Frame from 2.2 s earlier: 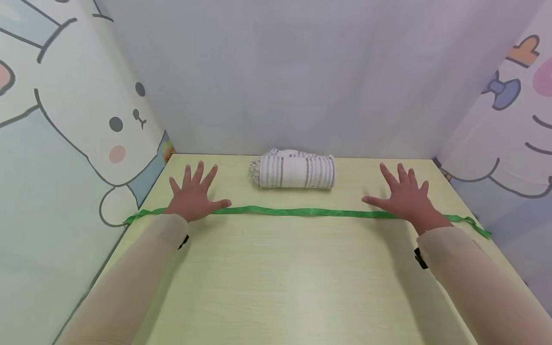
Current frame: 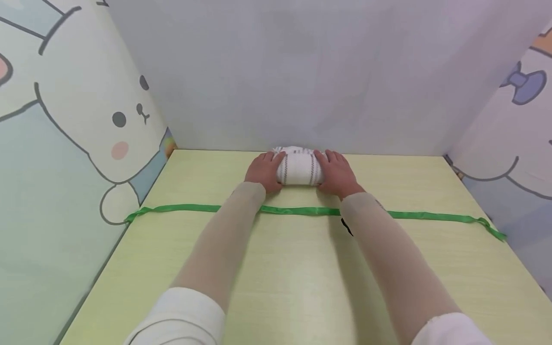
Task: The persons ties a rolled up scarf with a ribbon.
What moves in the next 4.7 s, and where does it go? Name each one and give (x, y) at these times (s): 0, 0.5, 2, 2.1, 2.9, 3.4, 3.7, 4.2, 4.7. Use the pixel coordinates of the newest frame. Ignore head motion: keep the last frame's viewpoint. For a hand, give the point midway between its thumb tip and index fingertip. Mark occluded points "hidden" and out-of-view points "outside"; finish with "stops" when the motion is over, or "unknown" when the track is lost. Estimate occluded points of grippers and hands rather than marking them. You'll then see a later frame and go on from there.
rolled white striped scarf: (298, 167) (300, 168) (296, 157) (294, 155) (291, 147) (290, 144) (292, 151) (294, 167) (296, 172)
left hand: (283, 168) (281, 166) (273, 157) (272, 155) (263, 144) (258, 140) (262, 147) (265, 158) (268, 165)
right hand: (319, 168) (319, 169) (320, 160) (319, 159) (318, 154) (321, 153) (319, 164) (319, 184) (325, 187)

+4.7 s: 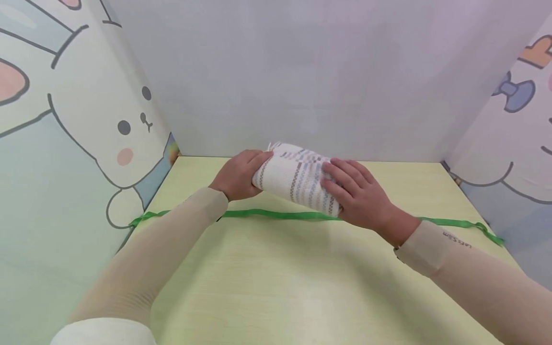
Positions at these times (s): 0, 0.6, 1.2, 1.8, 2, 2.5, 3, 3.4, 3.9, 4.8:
rolled white striped scarf: (297, 176) (300, 187) (300, 196) (302, 205) (303, 206) (306, 210) (310, 210) stops
left hand: (269, 170) (271, 178) (274, 181) (281, 188) (283, 189) (288, 189) (297, 184) (301, 189) stops
right hand: (325, 191) (322, 203) (320, 215) (316, 229) (315, 231) (312, 238) (312, 240) (314, 241) (310, 240) (306, 244)

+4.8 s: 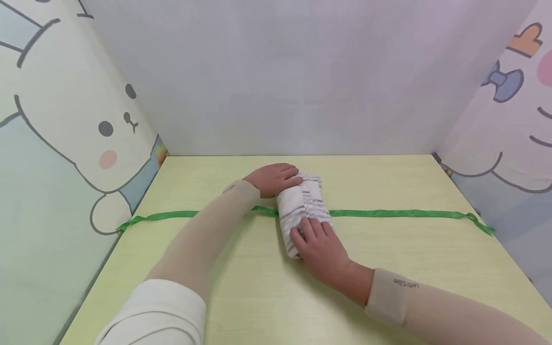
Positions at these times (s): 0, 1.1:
left hand: (293, 185) (283, 171)
right hand: (299, 243) (304, 222)

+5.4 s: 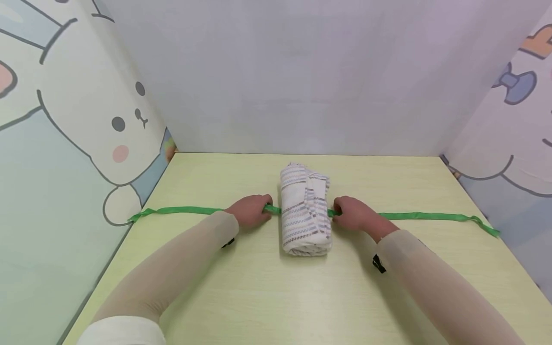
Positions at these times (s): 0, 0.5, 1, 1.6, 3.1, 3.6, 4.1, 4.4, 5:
green ribbon: (276, 210) (276, 210) (275, 206) (274, 199) (289, 184) (289, 190) (281, 185) (281, 185) (277, 197)
left hand: (270, 214) (262, 210) (262, 203) (267, 197) (289, 187) (282, 199) (279, 196) (278, 192) (279, 181)
right hand: (338, 218) (340, 208) (342, 204) (338, 198) (327, 182) (332, 194) (326, 195) unknown

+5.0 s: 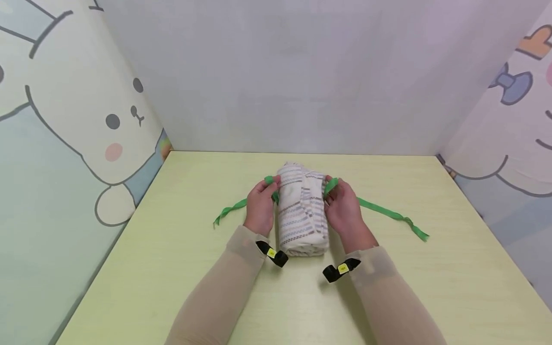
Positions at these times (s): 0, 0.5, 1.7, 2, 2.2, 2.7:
green ribbon: (275, 196) (275, 196) (276, 189) (279, 184) (283, 183) (290, 182)
left hand: (277, 180) (272, 179) (266, 171) (271, 167) (278, 167) (288, 166)
right hand: (334, 179) (325, 179) (339, 170) (338, 167) (334, 168) (332, 169)

